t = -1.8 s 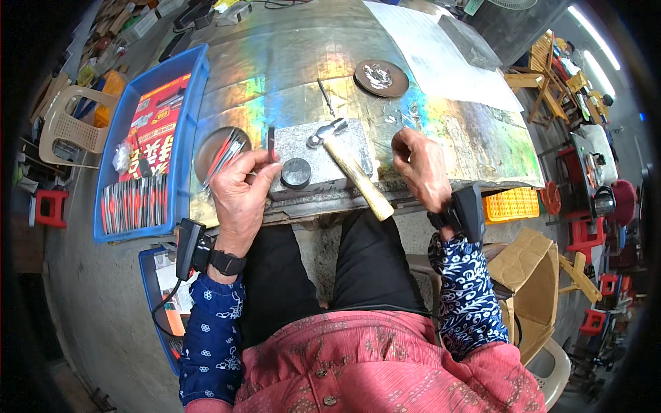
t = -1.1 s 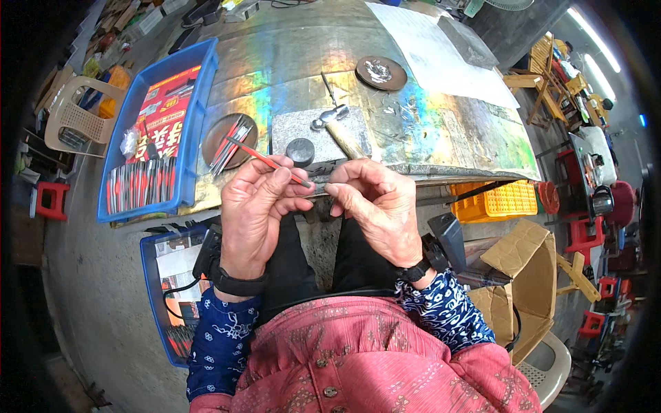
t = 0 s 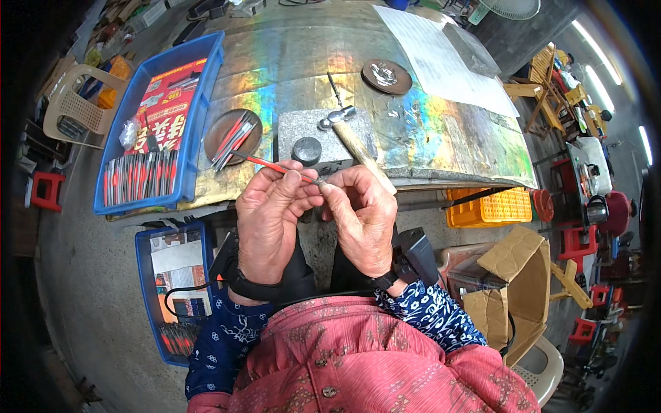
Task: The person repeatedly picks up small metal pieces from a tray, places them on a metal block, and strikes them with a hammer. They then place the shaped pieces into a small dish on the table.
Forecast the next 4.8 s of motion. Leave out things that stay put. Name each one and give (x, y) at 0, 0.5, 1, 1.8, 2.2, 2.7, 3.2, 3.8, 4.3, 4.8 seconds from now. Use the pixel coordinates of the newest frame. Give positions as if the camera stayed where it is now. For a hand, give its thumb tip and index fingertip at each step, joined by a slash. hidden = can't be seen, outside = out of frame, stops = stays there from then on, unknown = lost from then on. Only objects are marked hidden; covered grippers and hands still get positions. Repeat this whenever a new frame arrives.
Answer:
ball-peen hammer with wooden handle: (353, 144) (348, 138) (349, 137) (383, 96) (343, 106) (344, 104) (366, 122) (344, 139) (337, 138) (335, 139)
red and black metal tweezers: (273, 166) (266, 132) (284, 126) (310, 131) (312, 133) (314, 132) (276, 113) (233, 134) hidden hidden
left hand: (288, 173)/(295, 164) (282, 139)/(285, 132) (297, 138)/(299, 135) (310, 144)/(306, 136) (310, 145)/(306, 136) (310, 143)/(307, 134) (279, 138)/(276, 121) (227, 157)/(227, 156) (210, 154)/(213, 148) (171, 168)/(162, 166)
right hand: (325, 186)/(329, 186) (367, 178)/(374, 150) (371, 186)/(373, 152) (426, 174)/(434, 134) (400, 165)/(397, 132) (399, 166)/(397, 138) (404, 159)/(407, 136) (381, 178)/(379, 148) (371, 178)/(374, 147) (370, 177)/(375, 148)

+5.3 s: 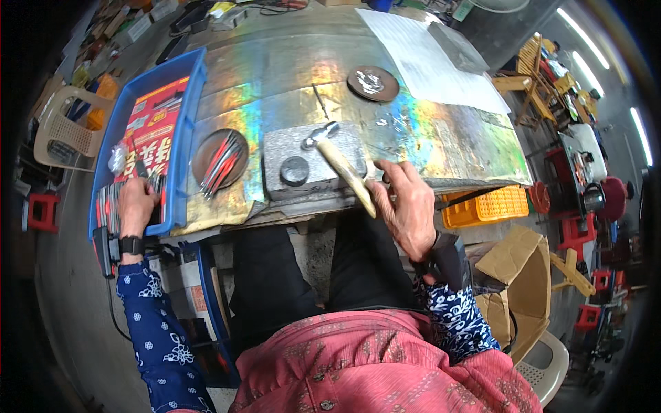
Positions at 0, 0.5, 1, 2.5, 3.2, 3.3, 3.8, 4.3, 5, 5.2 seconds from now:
ball-peen hammer with wooden handle: (342, 167) (342, 167) (342, 167) (342, 167) (342, 167) (342, 167) (342, 167) (333, 157) stops
red and black metal tweezers: hidden (137, 155) (229, 151) (266, 185) (265, 191) (264, 192) (262, 191) (257, 146) (267, 144) (290, 155)
left hand: (152, 194)/(148, 195) (142, 162)/(141, 154) (231, 147)/(232, 139) (281, 190)/(284, 180) (283, 199)/(285, 186) (281, 200)/(285, 186) (282, 199)/(286, 188) (277, 157)/(278, 149) (285, 156)/(285, 150) (294, 163)/(291, 156)
right hand: (373, 186)/(380, 165) (406, 162)/(404, 156) (396, 158)/(398, 157) (326, 212)/(322, 199) (322, 217)/(324, 207) (320, 218)/(325, 206) (316, 215)/(320, 208) (359, 196)/(363, 167) (356, 197)/(359, 166) (365, 193)/(365, 160)

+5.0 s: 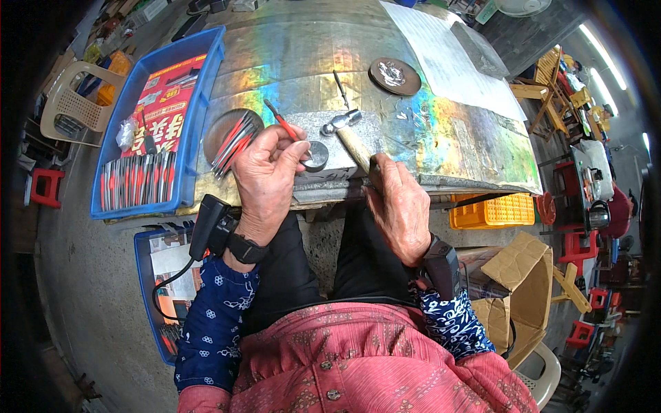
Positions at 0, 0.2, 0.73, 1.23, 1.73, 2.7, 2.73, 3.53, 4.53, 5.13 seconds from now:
ball-peen hammer with wooden handle: (353, 145) (356, 144) (390, 126) (359, 120) (394, 68) (362, 142) (361, 142) (349, 144) (371, 153) (371, 153)
red and black metal tweezers: (286, 127) (309, 140) (318, 136) (320, 138) (321, 137) (228, 146) (228, 146) hidden hidden hidden
left hand: (304, 141)/(304, 134) (312, 149)/(310, 141) (318, 150)/(314, 141) (317, 151)/(313, 142) (318, 149)/(314, 140) (226, 165)/(223, 148) (225, 165)/(223, 151) (201, 156)/(203, 148) (141, 175)/(135, 175) (133, 174)/(129, 171)
right hand: (371, 189)/(378, 158) (381, 185)/(384, 152) (425, 193)/(435, 157) (418, 183)/(414, 148) (466, 182)/(474, 131) (396, 182)/(394, 149) (394, 183)/(393, 149) (385, 184)/(389, 150) (387, 181)/(395, 160) (424, 159)/(422, 152)

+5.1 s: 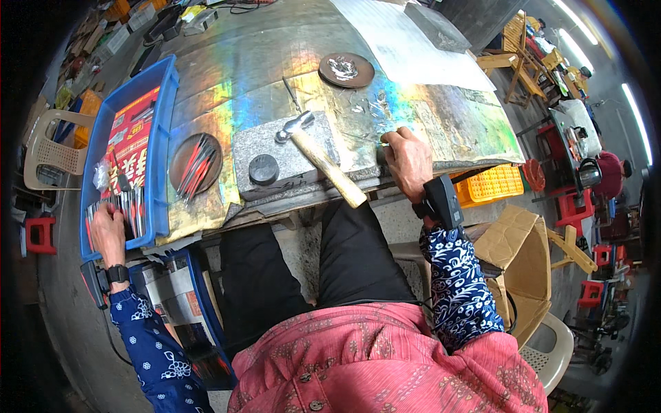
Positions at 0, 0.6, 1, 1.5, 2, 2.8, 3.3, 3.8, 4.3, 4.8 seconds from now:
ball-peen hammer with wooden handle: (320, 159) (320, 159) (320, 159) (320, 159) (320, 159) (320, 159) (320, 159) (305, 151) (306, 149) (319, 131)
red and black metal tweezers: hidden (177, 154) (223, 150) (223, 150) (240, 185) (245, 193) (234, 188) (226, 148) (237, 146) (259, 150)
left hand: (114, 213)/(110, 211) (192, 164)/(192, 156) (239, 160)/(241, 155) (243, 169)/(236, 158) (251, 193)/(256, 177) (254, 202)/(259, 185) (254, 196)/(256, 182) (245, 159)/(244, 150) (253, 158)/(254, 150) (262, 165)/(260, 154)
right hand: (389, 149)/(385, 141) (378, 144)/(380, 140) (389, 151)/(391, 147) (370, 162)/(367, 153) (303, 212)/(301, 204) (299, 213)/(302, 211) (289, 207)/(296, 204) (340, 188)/(342, 158) (338, 189)/(342, 154) (357, 168)/(361, 143)

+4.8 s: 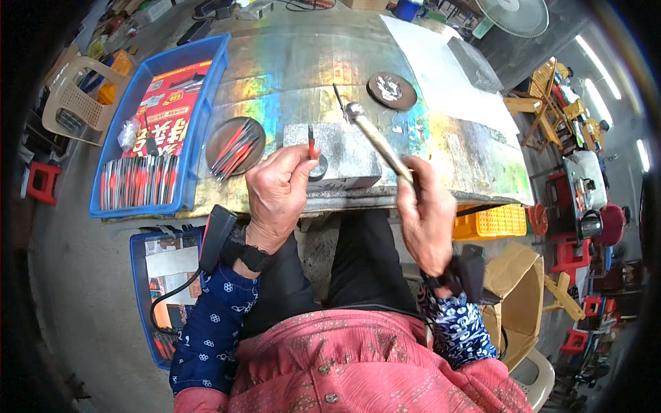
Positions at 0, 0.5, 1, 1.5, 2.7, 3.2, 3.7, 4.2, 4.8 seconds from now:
ball-peen hammer with wooden handle: (379, 142) (369, 138) (360, 131) (366, 135) (352, 160) (348, 158) (348, 160) (369, 164) (369, 164)
red and black metal tweezers: (312, 147) (318, 148) (319, 148) (319, 148) (231, 142) hidden hidden hidden hidden
right hand: (399, 183)/(407, 161) (427, 198)/(432, 165) (421, 186)/(419, 154) (418, 182)/(415, 159) (378, 199)/(382, 165) (379, 199)/(384, 165) (379, 199)/(383, 165) (386, 191)/(395, 171) (405, 164)/(405, 155)

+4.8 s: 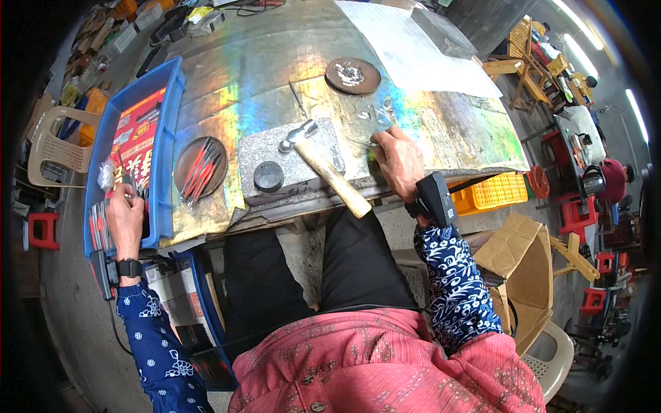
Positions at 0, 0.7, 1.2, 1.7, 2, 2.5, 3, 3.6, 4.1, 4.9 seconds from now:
ball-peen hammer with wooden handle: (325, 168) (325, 168) (325, 168) (325, 168) (325, 168) (325, 168) (325, 168) (325, 168) (310, 158) (314, 154)
red and black metal tweezers: hidden (193, 150) (233, 156) (219, 161) (222, 174) (246, 195) (249, 197) (244, 197) (226, 154) (263, 161)
left hand: (134, 196)/(129, 192) (203, 162)/(205, 152) (245, 170)/(242, 162) (238, 170)/(236, 160) (243, 182)/(246, 170) (250, 198)/(261, 187) (253, 200)/(263, 188) (254, 199)/(260, 188) (244, 162)/(247, 154) (268, 171)/(263, 161)
right hand: (379, 150)/(377, 141) (372, 144)/(374, 141) (386, 146)/(387, 140) (372, 163)/(370, 156) (336, 194)/(337, 186) (303, 212)/(301, 209) (303, 217)/(305, 210) (299, 215)/(304, 211) (342, 196)/(343, 167) (349, 185)/(348, 155)

